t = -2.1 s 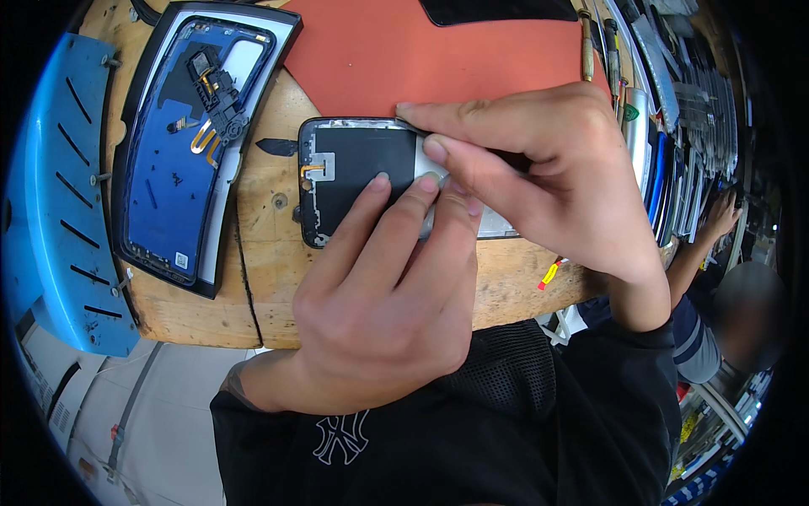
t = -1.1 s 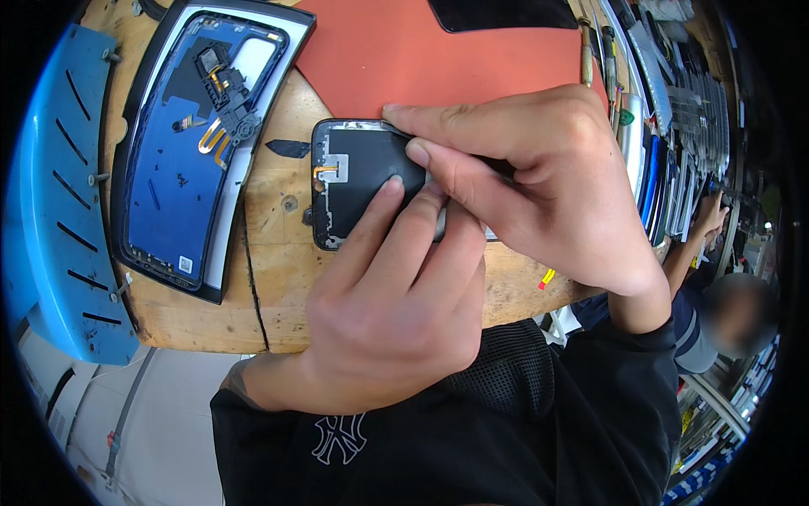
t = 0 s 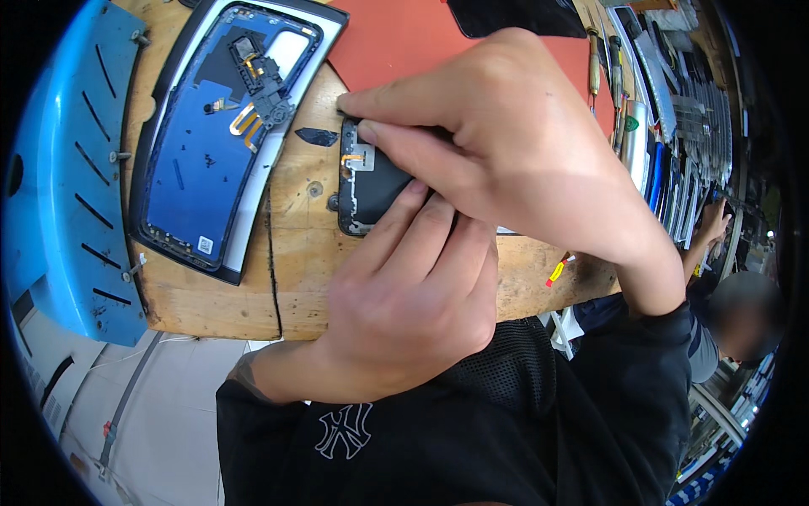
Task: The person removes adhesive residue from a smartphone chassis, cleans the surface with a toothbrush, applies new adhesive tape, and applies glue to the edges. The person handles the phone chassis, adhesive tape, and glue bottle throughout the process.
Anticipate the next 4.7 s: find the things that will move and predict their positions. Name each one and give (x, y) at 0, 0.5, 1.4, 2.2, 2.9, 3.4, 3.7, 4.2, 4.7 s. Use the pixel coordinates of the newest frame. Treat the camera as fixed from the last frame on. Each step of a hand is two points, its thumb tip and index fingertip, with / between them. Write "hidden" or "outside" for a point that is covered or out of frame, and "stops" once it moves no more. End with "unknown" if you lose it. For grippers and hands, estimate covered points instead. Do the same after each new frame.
smartphone chassis: (411, 180) (466, 181) (422, 126) (403, 96) (317, 139) (355, 109) (346, 106) (340, 102) (315, 88)
wooden-handled scraper: (417, 130) (591, 188) (584, 206) (564, 180) (684, 192) hidden hidden hidden hidden
left hand: (463, 249)/(478, 219) (395, 236)/(414, 173) (381, 187)/(373, 86) (359, 125)/outside (267, 216)/(187, 90) (317, 180)/(282, 90) (313, 179)/(277, 89) (308, 174)/(273, 87) (282, 160)/(254, 77)
right hand: (386, 136)/(364, 111) (563, 176)/(559, 129) (577, 206)/(592, 180) (561, 179)/(570, 155) (677, 190)/(704, 172) unknown

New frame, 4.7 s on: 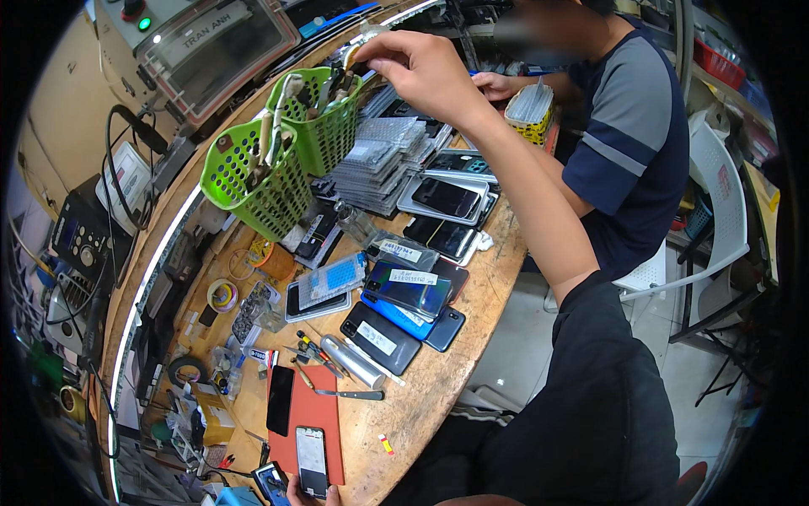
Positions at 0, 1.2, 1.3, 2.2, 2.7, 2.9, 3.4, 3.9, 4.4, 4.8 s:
smartphone chassis: (312, 463) (314, 461) (316, 461) (317, 462) (317, 463) (317, 462) (318, 462) (317, 461) (320, 460) (337, 464)
brown-handled blade tool: (350, 66) (451, 97) (441, 108) hidden hidden hidden hidden hidden hidden hidden
wooden-handled blade tool: hidden hidden hidden hidden (342, 83) (342, 80) (327, 76) (426, 80) (370, 206) (354, 411)
left hand: (330, 488)/(292, 477) (334, 486)/(299, 477) (335, 486)/(300, 477) (338, 487)/(301, 478) (337, 488)/(302, 479) (337, 487)/(301, 479) (337, 487)/(303, 479) (338, 486)/(304, 477) (340, 489)/(306, 476) (351, 503)/(313, 483)
right hand: (369, 63)/(357, 54) (456, 59)/(437, 40) (408, 108)/(415, 74) (327, 19)/(331, 26) (326, 66)/(327, 60) (325, 67)/(335, 57) (320, 42)/(334, 38) (460, 4)/(415, 14) (330, 220)/(339, 188) (358, 416)/(338, 410)

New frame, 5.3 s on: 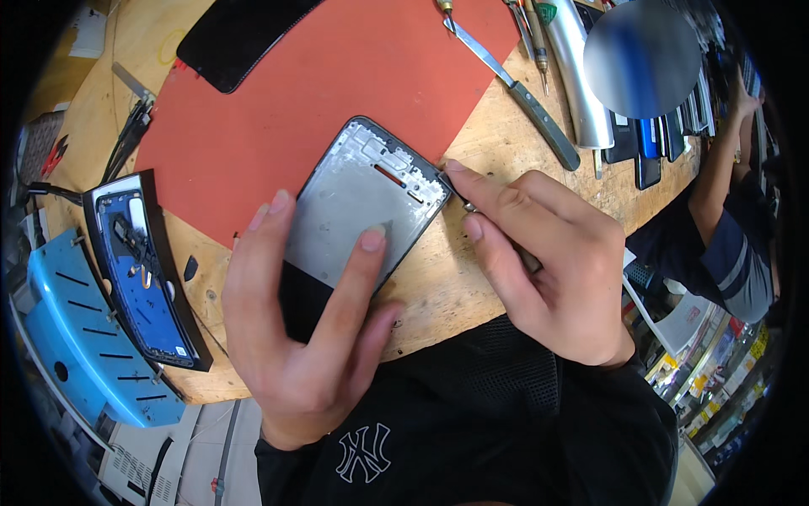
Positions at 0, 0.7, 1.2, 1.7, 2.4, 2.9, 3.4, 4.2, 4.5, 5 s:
smartphone chassis: (350, 228) (366, 236) (369, 239) (361, 238) (368, 232) (367, 233) (372, 231) (320, 240) (301, 251) (299, 245)
wooden-handled blade tool: (490, 225) (485, 227) (482, 227) (456, 210) (450, 195) (406, 171) (408, 159) (405, 155) (360, 178) (351, 180)
left hand: (375, 309)/(360, 246) (380, 299)/(380, 240) (392, 299)/(385, 243) (382, 297)/(382, 240) (389, 289)/(386, 239) (392, 285)/(390, 233) (408, 287)/(390, 235) (323, 315)/(340, 252) (323, 315)/(301, 239) (317, 313)/(297, 237)
right hand: (483, 218)/(458, 167) (490, 227)/(460, 170) (492, 236)/(456, 166) (476, 213)/(441, 153) (451, 194)/(418, 141) (424, 179)/(381, 137) (426, 163)/(370, 121) (434, 155)/(353, 134) (421, 168)/(334, 147) (387, 181)/(297, 160)

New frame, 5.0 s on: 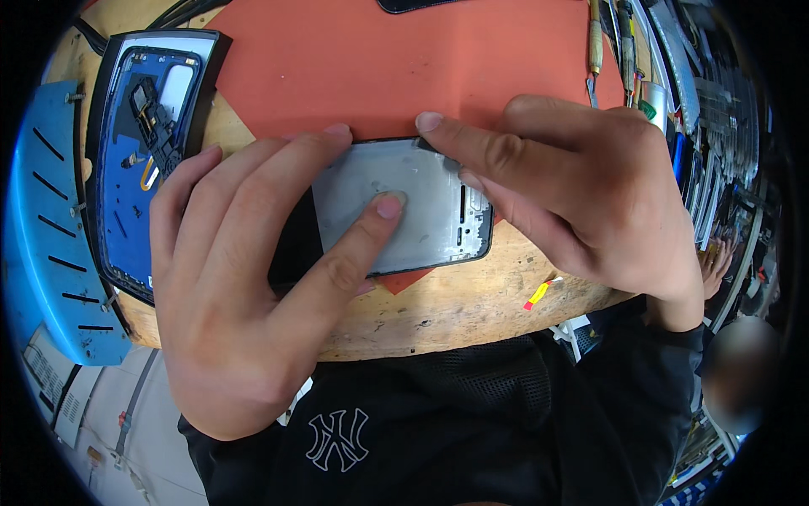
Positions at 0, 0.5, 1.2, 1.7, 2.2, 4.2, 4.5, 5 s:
smartphone chassis: (369, 209) (340, 207) (335, 203) (329, 201) (306, 171) (435, 220) (436, 218) (450, 223)
wooden-handled blade tool: (468, 170) (425, 172) (346, 175) (340, 170) hidden (459, 197) (460, 189) (452, 161)
left hand: (354, 288)/(377, 200) (349, 274)/(368, 225) (367, 279)/(372, 233) (381, 286)/(377, 247) (360, 270)/(365, 237) (434, 292)/(445, 262) (439, 292)/(444, 263) (444, 293)/(456, 263)
right hand: (491, 186)/(428, 122) (454, 182)/(385, 123) (393, 193)/(313, 146) (364, 168)/(294, 135) (357, 208)/(346, 176) (471, 207)/(435, 135) (470, 198)/(435, 135) (467, 162)/(398, 123)

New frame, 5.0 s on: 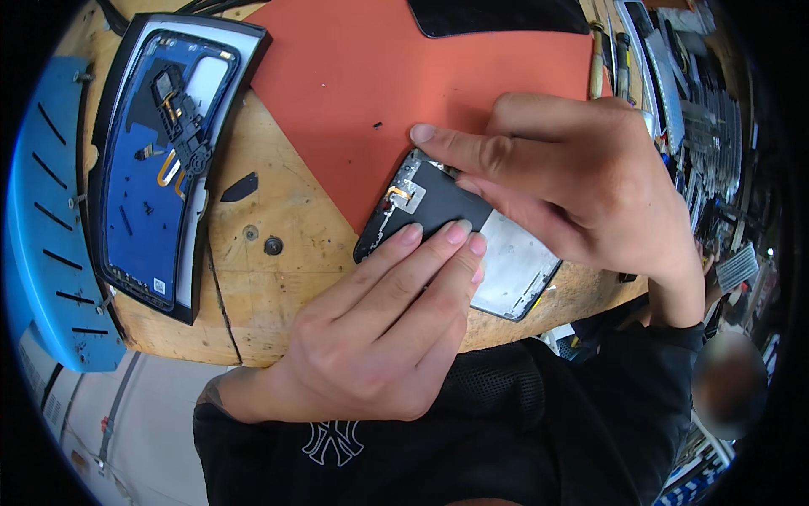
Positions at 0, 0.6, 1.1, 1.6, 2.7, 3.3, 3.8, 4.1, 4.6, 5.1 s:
smartphone chassis: (458, 235) (460, 252) (445, 253) (440, 253) (445, 254) (453, 250) (456, 258) (456, 260) (494, 309) (526, 289)
wooden-handled blade tool: (468, 178) (540, 181) (533, 218) (506, 208) (507, 208) (483, 210) (559, 159) (613, 150) (619, 163) (619, 163)
left hand: (451, 300)/(463, 272) (413, 283)/(419, 264) (481, 294)/(500, 238) (474, 299)/(496, 239) (478, 294)/(499, 240) (500, 293)/(496, 239) (475, 287)/(495, 229) (440, 261)/(450, 169) (503, 309)/(507, 216) (521, 340)/(548, 258)
right hand: (478, 180)/(424, 140) (541, 190)/(519, 145) (549, 223)/(532, 173) (540, 214)/(521, 170) (533, 221)/(515, 168) (512, 227)/(488, 155) (558, 172)/(559, 110) (618, 182)/(648, 162) (543, 305)/(604, 205) (536, 289)/(541, 212)

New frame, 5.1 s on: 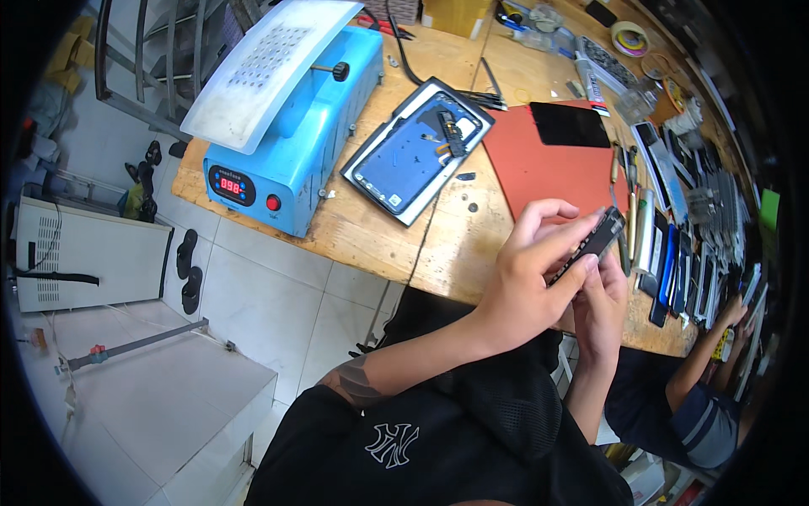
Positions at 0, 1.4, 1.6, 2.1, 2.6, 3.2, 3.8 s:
smartphone chassis: (584, 253) (573, 245) (576, 249) (592, 287) (560, 287) (505, 138) (503, 146)
blue phone back cover with parts: (413, 149) (411, 126) (388, 96) (402, 146) (416, 145) stops
left hand: (586, 261)/(589, 210) (404, 175)/(362, 92) (387, 152)/(328, 65) (400, 189)/(356, 130) (500, 230)/(484, 183) (507, 161)/(502, 125) (506, 172)/(505, 140)
right hand: (589, 262)/(588, 232) (581, 244)/(578, 225) (582, 252)/(579, 232) (595, 295)/(594, 271) (561, 278)/(557, 247) unknown

